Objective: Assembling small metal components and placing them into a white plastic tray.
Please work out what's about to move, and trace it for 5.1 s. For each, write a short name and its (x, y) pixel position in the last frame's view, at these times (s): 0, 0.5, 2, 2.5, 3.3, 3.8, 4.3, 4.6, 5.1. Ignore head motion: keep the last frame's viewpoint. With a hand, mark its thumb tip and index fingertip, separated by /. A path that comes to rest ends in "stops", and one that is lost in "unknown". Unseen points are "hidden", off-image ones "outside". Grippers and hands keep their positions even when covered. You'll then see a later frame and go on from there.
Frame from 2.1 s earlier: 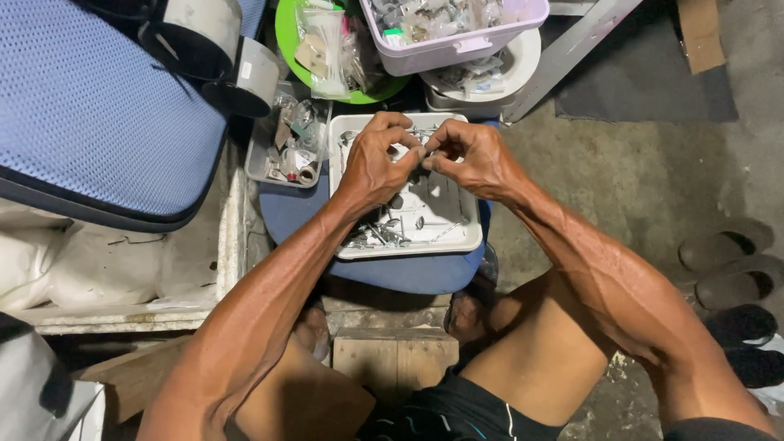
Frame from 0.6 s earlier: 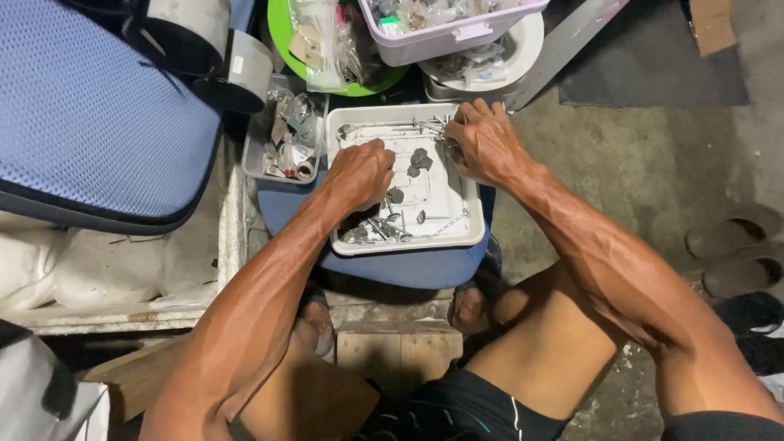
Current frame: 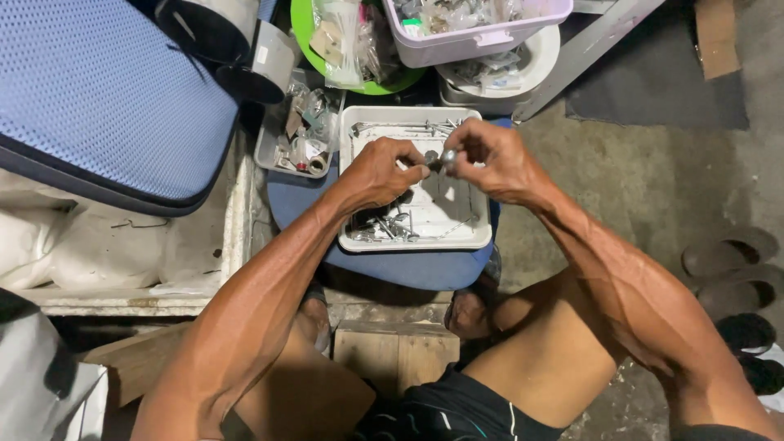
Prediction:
silver metal screw: (446, 159) (443, 152) (452, 168) (462, 157) hidden hidden hidden hidden hidden
left hand: (420, 170)/(423, 171) (427, 158)/(429, 162) (401, 136)/(406, 139) (404, 136)/(412, 136) (376, 189)/(372, 194) (403, 180)/(402, 187) (376, 167)/(375, 176) (376, 167)/(376, 174) (410, 158)/(418, 161)
right hand: (454, 159)/(443, 147) (455, 144)/(454, 141) (452, 172)/(450, 160) (466, 170)/(462, 165) (421, 203)/(415, 196) (422, 183)/(426, 184) (420, 169)/(420, 169) (405, 217)/(408, 214) (439, 156)/(431, 142)

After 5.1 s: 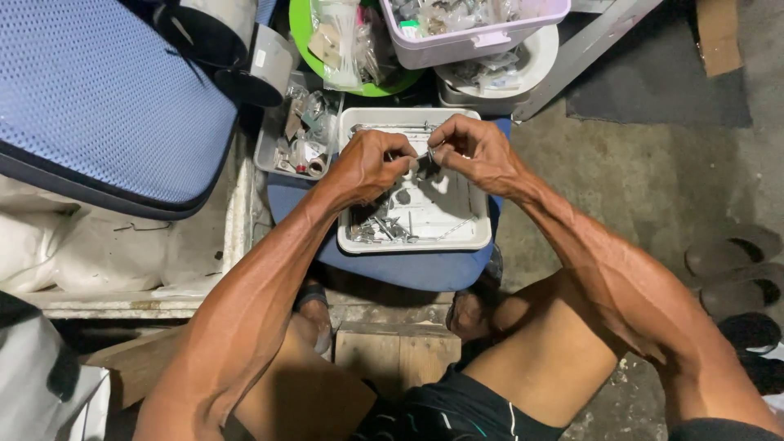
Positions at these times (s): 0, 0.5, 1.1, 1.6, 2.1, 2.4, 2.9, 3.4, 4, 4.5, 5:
silver metal screw: (428, 153) (427, 160) (429, 148) (450, 149) (477, 143) (478, 145) (459, 149) hidden hidden hidden hidden
left hand: (408, 160)/(416, 163) (411, 164)/(418, 168) (416, 148)/(415, 146) (417, 143)/(420, 150) (425, 164)/(427, 170) (420, 164)/(423, 170) (370, 157)/(373, 164) (366, 193)/(364, 200) (376, 192)/(367, 196) (403, 168)/(407, 169) (407, 154)/(410, 159)
right hand: (438, 159)/(430, 145) (441, 163)/(430, 156) (435, 161)/(431, 144) (453, 152)/(447, 146) (479, 148)/(478, 139) (481, 151)/(480, 143) (462, 159)/(460, 154) (467, 150)/(461, 140) (398, 220)/(386, 211) (419, 147)/(439, 150) (434, 163)/(431, 149)

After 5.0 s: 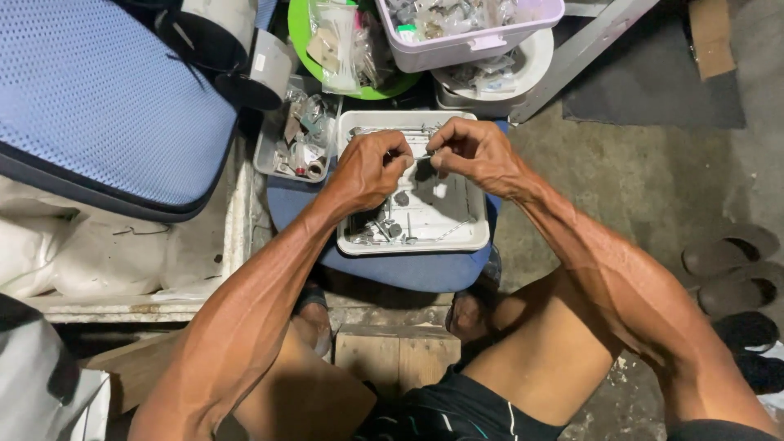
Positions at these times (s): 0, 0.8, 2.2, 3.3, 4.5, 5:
silver metal screw: hidden hidden hidden (411, 192) (415, 157) (462, 154)
left hand: (406, 156)/(408, 161) (416, 152)/(418, 144) (392, 192)/(394, 194) (400, 199)/(400, 203) (400, 149)/(406, 148) (397, 159)/(403, 161)
right hand: (432, 164)/(429, 151) (437, 163)/(431, 150) (423, 207)/(421, 203) (427, 191)/(417, 181) (424, 157)/(424, 158) (463, 159)/(469, 154)

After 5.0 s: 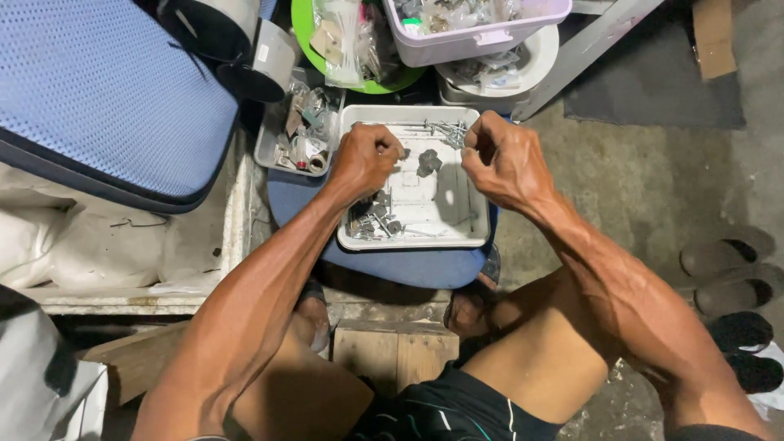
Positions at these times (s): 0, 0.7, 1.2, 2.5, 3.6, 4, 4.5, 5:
left hand: (400, 154)/(406, 155) (386, 187)/(384, 193) (396, 198)/(392, 202) (387, 225)/(388, 222) (408, 166)/(407, 163) (408, 154)/(407, 154) (390, 153)/(393, 154) (397, 164)/(403, 164)
right hand: (467, 154)/(473, 149) (463, 142)/(468, 133) (414, 195)/(415, 191) (455, 170)/(454, 170) (414, 168)/(410, 155) (413, 168)/(423, 164) (433, 166)/(427, 157) (421, 163)/(419, 166)

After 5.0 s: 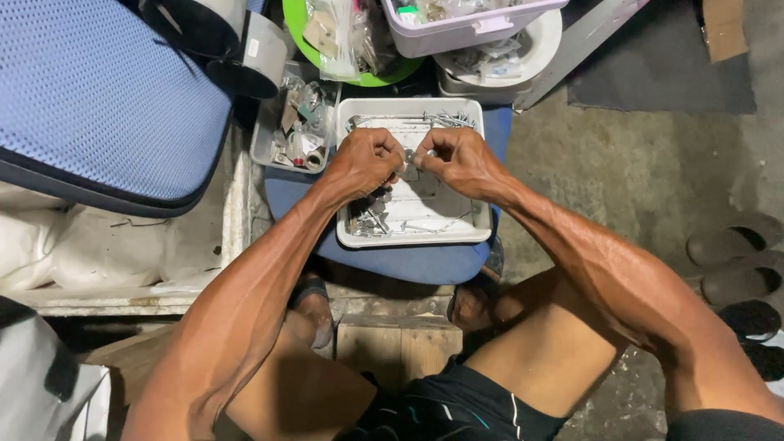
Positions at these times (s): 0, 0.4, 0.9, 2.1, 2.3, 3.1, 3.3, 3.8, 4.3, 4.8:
left hand: (396, 161)/(402, 160) (366, 165)/(362, 174) (356, 196)/(357, 202) (378, 204)/(382, 199) (380, 177)/(389, 173) (391, 171)/(395, 174) (400, 172)/(405, 175) (405, 170)/(409, 171) (372, 198)/(368, 196) (366, 183)/(364, 189)
right hand: (420, 159)/(418, 162) (426, 184)/(424, 186) (419, 215)/(423, 215) (463, 143)/(467, 132) (459, 142)/(462, 128) (420, 190)/(421, 181) (414, 179)/(420, 178) (420, 164)/(424, 172) (450, 210)/(447, 207) (417, 229)/(404, 220)

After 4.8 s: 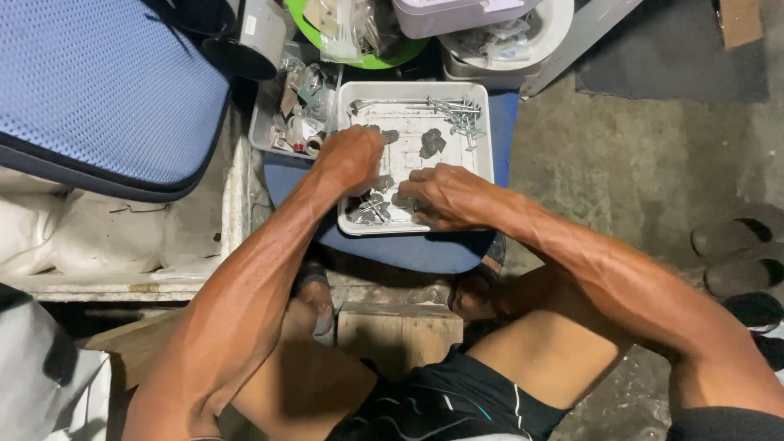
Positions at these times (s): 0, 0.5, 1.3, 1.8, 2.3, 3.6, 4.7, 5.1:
left hand: (368, 171)/(366, 177) (388, 222)/(385, 217) (389, 149)/(388, 155) (368, 156)/(369, 166) (356, 147)/(358, 156) (362, 148)/(360, 146) (394, 115)/(394, 122) (397, 121)/(398, 116)
right hand: (420, 218)/(407, 208) (463, 147)/(461, 125) (410, 176)/(415, 183) (451, 211)/(443, 205) (370, 207)/(364, 203) (432, 153)/(426, 147) (411, 125)/(404, 118) (423, 117)/(412, 101)

